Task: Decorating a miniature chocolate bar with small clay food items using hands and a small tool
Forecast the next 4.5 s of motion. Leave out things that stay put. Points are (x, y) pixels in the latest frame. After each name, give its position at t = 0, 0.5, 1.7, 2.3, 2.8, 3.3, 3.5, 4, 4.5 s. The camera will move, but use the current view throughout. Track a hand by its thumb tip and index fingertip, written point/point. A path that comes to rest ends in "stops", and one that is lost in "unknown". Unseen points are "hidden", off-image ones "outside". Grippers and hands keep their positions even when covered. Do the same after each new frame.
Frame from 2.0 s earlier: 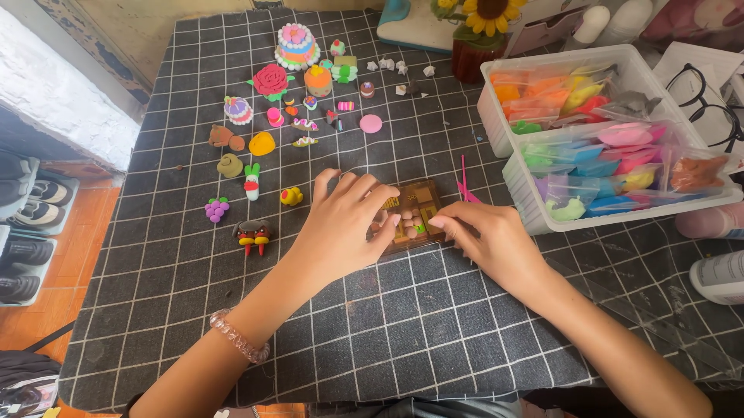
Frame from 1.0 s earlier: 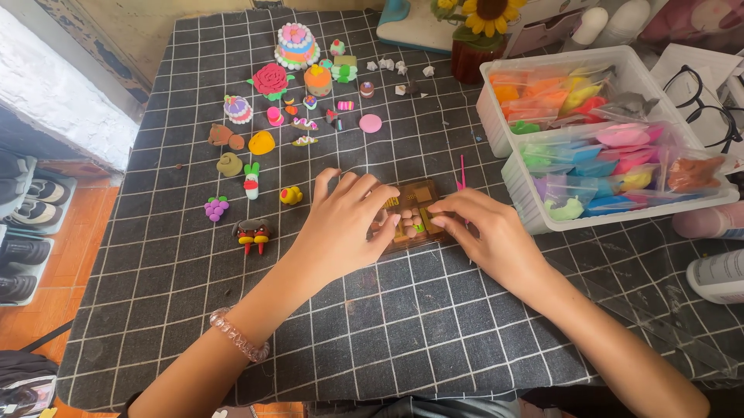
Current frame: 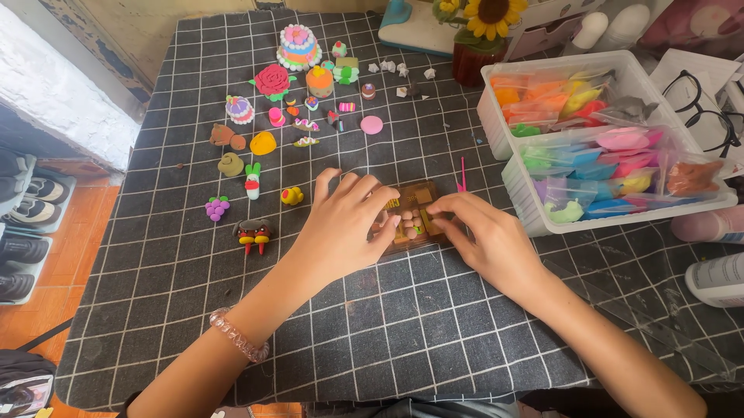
left hand: (395, 221)/(396, 202) (394, 221)/(395, 203) (395, 223)/(394, 208) (408, 244)/(403, 209) (408, 241)/(404, 213) (407, 240)/(403, 210) (408, 241)/(405, 208) (383, 227)/(392, 192) (378, 231)/(377, 207)
right hand: (438, 220)/(431, 212) (433, 221)/(431, 214) (431, 228)/(424, 223) (427, 228)/(423, 222) (424, 231)/(417, 228) (431, 228)/(423, 225) (442, 262)/(423, 223) (430, 280)/(409, 219) (441, 265)/(424, 200)

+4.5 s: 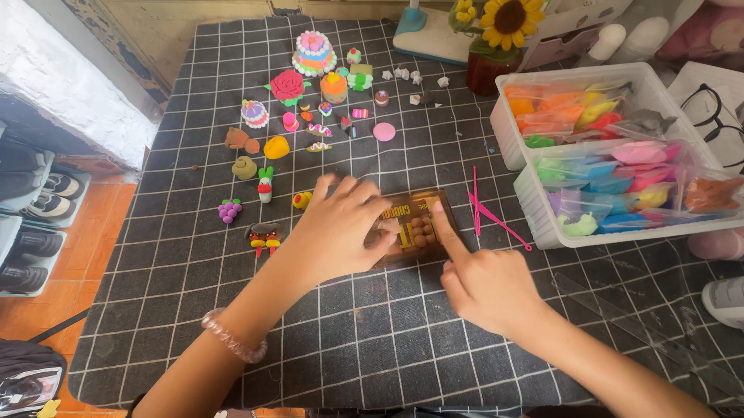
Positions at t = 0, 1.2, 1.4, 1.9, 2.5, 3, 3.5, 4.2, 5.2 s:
small tan clay ball: hidden hidden (437, 250) (449, 231) (464, 209) (454, 221) (455, 212) hidden (448, 214)
lump of tan modelling clay: hidden (427, 243) (427, 248) (408, 231) (388, 213) hidden hidden hidden hidden
left hand: (388, 238)/(387, 213) (430, 257)/(437, 247) (430, 262)/(435, 253) (416, 231)/(420, 225) (383, 221)/(391, 215) (393, 233)/(385, 231) (399, 231)/(398, 215) (409, 241)/(399, 215) (397, 234)/(394, 224)
right hand: (450, 273)/(435, 208) (437, 254)/(432, 244) (439, 256)/(437, 252) (470, 244)/(467, 249) (481, 209)/(461, 193) (461, 222)/(462, 234) (461, 220)/(452, 212) (454, 227)/(450, 209) (455, 222)/(447, 215)

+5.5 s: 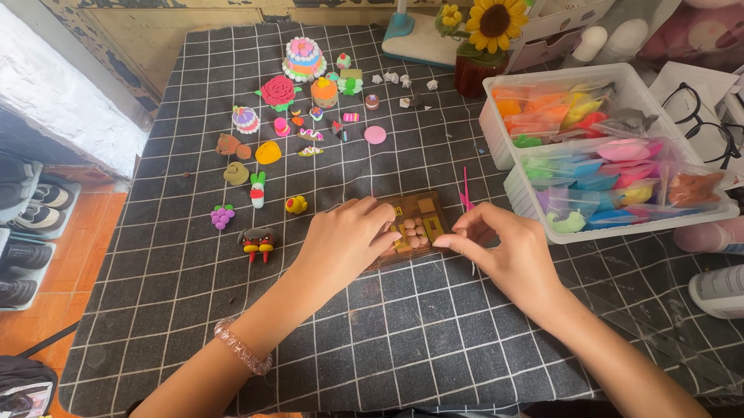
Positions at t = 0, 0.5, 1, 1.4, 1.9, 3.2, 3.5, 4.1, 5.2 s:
right hand: (441, 237)/(457, 229) (453, 225)/(445, 212) (457, 217)/(449, 217) (456, 217)/(450, 212) (456, 216)/(446, 209) (457, 221)/(454, 213) (461, 216)/(453, 207) (462, 215)/(452, 207) (451, 211)/(445, 206)

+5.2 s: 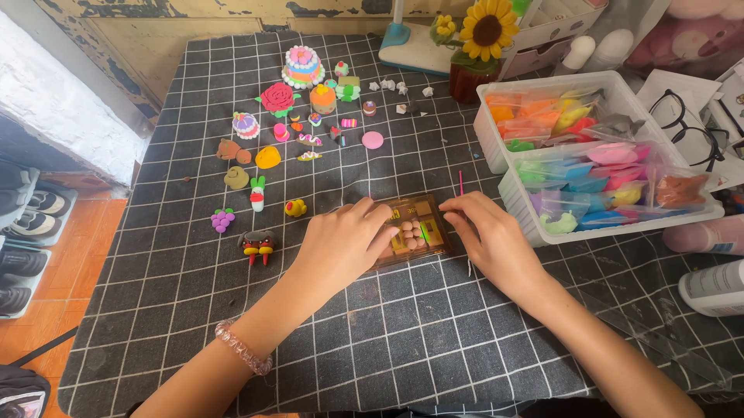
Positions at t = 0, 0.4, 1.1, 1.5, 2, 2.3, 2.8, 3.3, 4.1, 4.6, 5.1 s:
small tan clay ball: (443, 212) (445, 213) (447, 218) (436, 214) (423, 223) (425, 219) (422, 222) (422, 220) (416, 224) stops
left hand: (391, 231)/(386, 224) (387, 221)/(386, 212) (389, 220)/(387, 210) (389, 224)/(385, 213) (404, 254)/(398, 219) (401, 250)/(399, 219) (405, 251)/(399, 225) (401, 256)/(400, 216) (379, 248)/(376, 228) (413, 261)/(410, 237) (420, 250)/(424, 246)
right hand: (448, 213)/(441, 208) (448, 206)/(445, 219) (437, 223)/(448, 212) (438, 217)/(438, 212) (428, 224)/(422, 220) (431, 224)/(424, 216) (428, 227)/(424, 218) (432, 223)/(423, 216) (459, 221)/(430, 213) (420, 247)/(410, 234) (423, 247)/(414, 242)

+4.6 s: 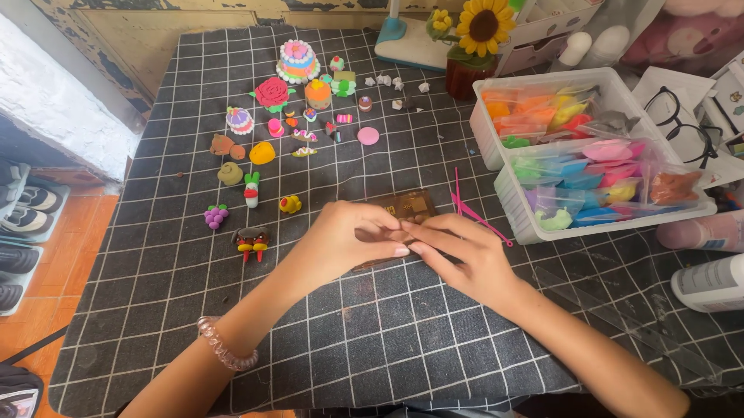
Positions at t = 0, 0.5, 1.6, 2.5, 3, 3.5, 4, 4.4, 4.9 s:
small tan clay ball: hidden (413, 235) hidden (450, 212) (438, 205) (443, 204) (441, 204) (448, 203) (443, 198)
lump of tan modelling clay: (400, 235) (405, 234) (388, 213) (378, 211) (378, 219) (378, 226) (371, 226) stops
left hand: (407, 257)/(405, 233) (415, 246)/(419, 242) (390, 214)/(397, 217) (375, 222)/(388, 207) (371, 224)/(388, 193) (376, 236)/(383, 230) (374, 239)/(372, 231) stops
right hand: (415, 243)/(405, 230) (418, 243)/(409, 238) (458, 213)/(453, 220) (439, 222)/(450, 214) (455, 199)/(442, 184) (455, 195)/(447, 189) (447, 206)/(443, 196) (451, 204)/(452, 199) (449, 204)/(446, 188)

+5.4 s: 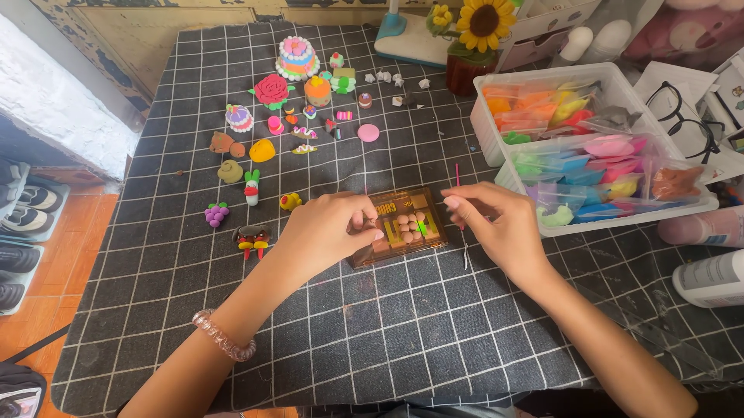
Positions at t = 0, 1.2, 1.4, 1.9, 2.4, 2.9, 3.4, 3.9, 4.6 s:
small tan clay ball: (445, 197) (449, 202) (442, 203) (435, 217) (432, 214) (435, 208) (432, 215) (435, 212) (436, 208)
right hand: (454, 199)/(445, 195) (447, 208)/(450, 193) (450, 203)/(443, 203) (433, 224)/(436, 213) (440, 222)/(431, 213) (444, 208)/(432, 204) (436, 214)/(432, 214) (436, 216)/(436, 211) (444, 208)/(433, 205)

